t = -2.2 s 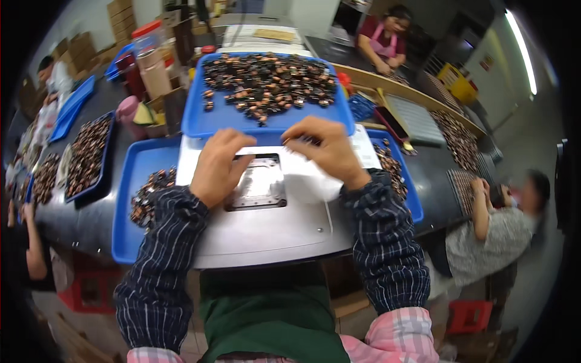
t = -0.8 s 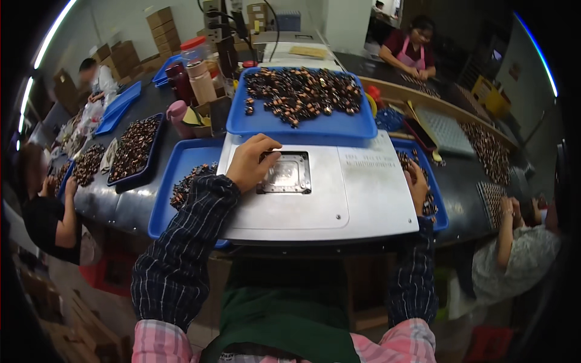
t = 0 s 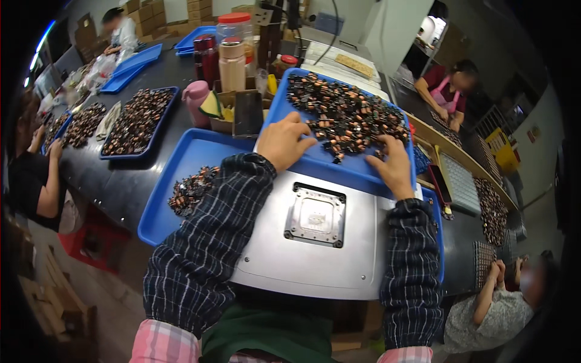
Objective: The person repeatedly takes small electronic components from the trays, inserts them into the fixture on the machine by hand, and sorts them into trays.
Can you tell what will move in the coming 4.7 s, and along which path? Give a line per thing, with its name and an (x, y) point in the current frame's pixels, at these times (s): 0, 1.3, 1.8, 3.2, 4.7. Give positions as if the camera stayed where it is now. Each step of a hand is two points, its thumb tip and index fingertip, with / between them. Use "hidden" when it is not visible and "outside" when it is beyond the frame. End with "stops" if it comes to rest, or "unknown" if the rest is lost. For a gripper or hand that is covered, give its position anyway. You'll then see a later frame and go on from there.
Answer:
small copper coil component: hidden (319, 192) (321, 215) hidden hidden
small copper coil component: (379, 152) (322, 208) hidden hidden hidden
small copper coil component: hidden hidden (357, 149) (315, 213) hidden
small copper coil component: hidden (302, 140) (302, 140) hidden (301, 194)
left hand: (311, 140)/(306, 135) (309, 192)/(318, 183) (316, 216)/(325, 210) (305, 141)/(304, 134) (290, 195)/(296, 185)
right hand: (372, 157)/(382, 140) (333, 206)/(327, 198) (352, 150)/(361, 136) (320, 214)/(316, 205) (329, 205)/(333, 203)

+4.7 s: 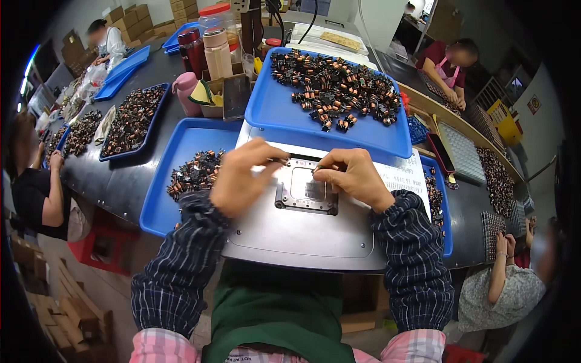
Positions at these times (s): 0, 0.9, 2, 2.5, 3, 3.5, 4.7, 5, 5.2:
small copper coil component: (316, 170) (312, 182) (308, 182) (384, 138) hidden hidden hidden hidden hidden
small copper coil component: hidden (308, 109) (290, 107) (306, 172) (275, 164) (243, 157) hidden hidden hidden
small copper coil component: hidden hidden hidden hidden (352, 119) (333, 149) (309, 182) stops
left hand: (276, 166)/(280, 156) (302, 117)/(308, 102) (296, 116)/(296, 102) (302, 173)/(306, 166) (310, 182)/(313, 178) (242, 163)/(245, 154) (316, 125)/(309, 119) (318, 128)/(312, 122) (323, 133)/(314, 125)
right hand: (317, 174)/(322, 172) (305, 186)/(314, 179) (312, 187)/(312, 179) (376, 108)/(368, 107) (351, 118)/(355, 115) (337, 150)/(340, 149) (316, 185)/(323, 178) (312, 186)/(309, 178) (320, 180)/(317, 172)

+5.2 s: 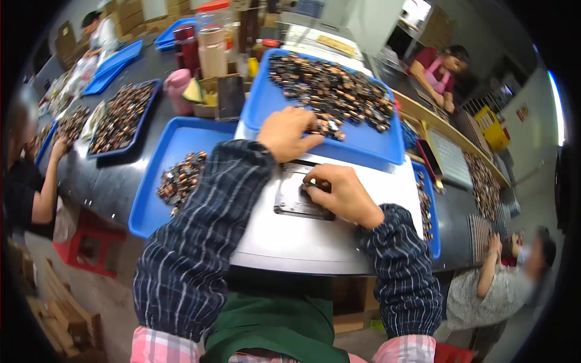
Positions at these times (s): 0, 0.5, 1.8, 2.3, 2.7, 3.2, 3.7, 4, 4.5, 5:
small copper coil component: (307, 186) (421, 198) hidden hidden hidden hidden hidden hidden hidden hidden
small copper coil component: hidden (298, 126) (307, 189) (302, 188) (209, 158) hidden hidden hidden hidden hidden
small copper coil component: hidden hidden (335, 131) (313, 166) (301, 184) (300, 185) hidden hidden hidden hidden
small copper coil component: hidden hidden hidden hidden hidden hidden (307, 126) (301, 158) (306, 189) (210, 162)
small copper coil component: hidden hidden hidden hidden hidden hidden hidden (337, 131) (336, 133) (298, 186)
left hand: (316, 138)/(308, 129) (304, 132)/(299, 125) (297, 191)/(305, 187) (295, 192)/(308, 185) (209, 165)/(213, 151) (300, 125)/(293, 117) (307, 130)/(304, 122) (299, 160)/(302, 153) (304, 190)/(306, 184) (209, 168)/(209, 157)
right hand: (314, 185)/(311, 177) (422, 197)/(425, 194) (333, 137)/(335, 128) (316, 171)/(313, 158) (305, 185)/(301, 179) (308, 178)/(304, 175) (324, 120)/(327, 117) (336, 134)/(340, 128) (338, 135)/(335, 130) (304, 189)/(299, 181)

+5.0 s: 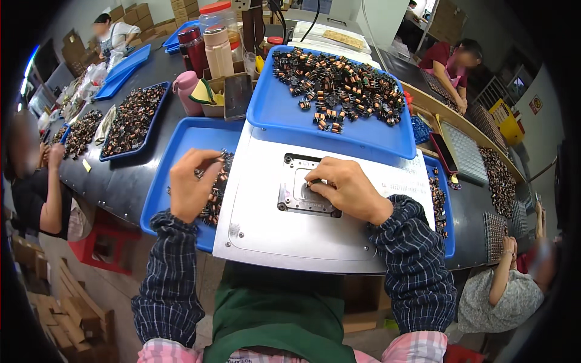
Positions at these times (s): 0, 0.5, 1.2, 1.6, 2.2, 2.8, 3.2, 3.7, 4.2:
small copper coil component: (309, 183) (356, 131) hidden hidden hidden hidden hidden hidden hidden
small copper coil component: hidden hidden (323, 123) (311, 123) (308, 163) (316, 184) (317, 186) (311, 185) hidden
small copper coil component: hidden hidden (352, 111) (327, 168) (312, 185) hidden hidden hidden hidden
small copper coil component: hidden hidden hidden hidden hidden hidden hidden (347, 122) (338, 139)
left hand: (220, 166)/(220, 155) (312, 121)/(307, 118) (318, 125)/(316, 119) (307, 127)/(310, 118) (304, 165)/(307, 157) (315, 187)/(320, 180) (314, 187)/(317, 182) (309, 185)/(314, 178) (222, 152)/(223, 139)
right hand: (315, 186)/(309, 178) (354, 121)/(350, 126) (348, 115)/(352, 110) (325, 175)/(329, 170) (318, 190)/(317, 181) (342, 123)/(345, 122) (339, 126)/(338, 114) (339, 128)/(344, 119) (345, 147)/(341, 137)

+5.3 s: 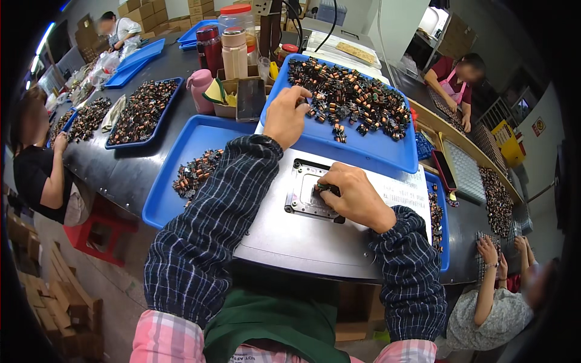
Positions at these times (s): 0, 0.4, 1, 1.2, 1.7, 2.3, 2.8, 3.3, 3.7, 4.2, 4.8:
small copper coil component: (321, 188) (360, 161) hidden hidden hidden hidden hidden hidden hidden hidden hidden
small copper coil component: (306, 100) (308, 147) (316, 180) (319, 191) (293, 178) (260, 163) hidden hidden hidden hidden hidden
small copper coil component: hidden hidden hidden (362, 125) (362, 125) (323, 187) (318, 190) (370, 126) hidden hidden hidden
small copper coil component: hidden hidden hidden hidden hidden hidden hidden (316, 113) (322, 158) (323, 192) hidden
small copper coil component: hidden hidden hidden hidden hidden hidden hidden hidden (364, 129) (349, 140) (317, 188)
left hand: (304, 107)/(306, 95) (309, 155)/(318, 140) (310, 186)/(319, 175) (315, 194)/(325, 185) (316, 194)/(327, 189) (255, 173)/(262, 160) (295, 125)/(297, 113) (313, 117)/(314, 110) (315, 162)/(322, 154) (316, 195)/(326, 187) (232, 153)/(236, 141)
right hand: (325, 194)/(323, 184) (366, 168)/(364, 159) (379, 137)/(380, 123) (362, 132)/(362, 123) (364, 137)/(366, 129) (327, 192)/(322, 181) (323, 194)/(318, 186) (376, 122)/(371, 122) (358, 128)/(365, 124) (354, 139)/(350, 139) (323, 190)/(320, 182)

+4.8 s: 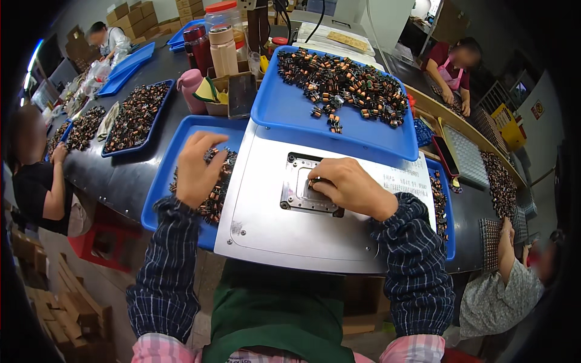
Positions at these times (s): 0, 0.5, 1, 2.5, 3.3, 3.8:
small copper coil component: (312, 182) (326, 161) hidden hidden hidden hidden
small copper coil component: hidden hidden (333, 121) (318, 179) (313, 183) (313, 182)
left hand: (223, 153)/(226, 141) (315, 120)/(316, 111) (309, 120)/(306, 117) (281, 172)/(288, 160) (311, 111)/(320, 94) (313, 103)/(309, 95)
right hand: (318, 184)/(315, 176) (333, 161)/(329, 159) (330, 121)/(336, 120) (322, 182)/(320, 171) (319, 187)/(313, 181) (320, 183)/(315, 174)

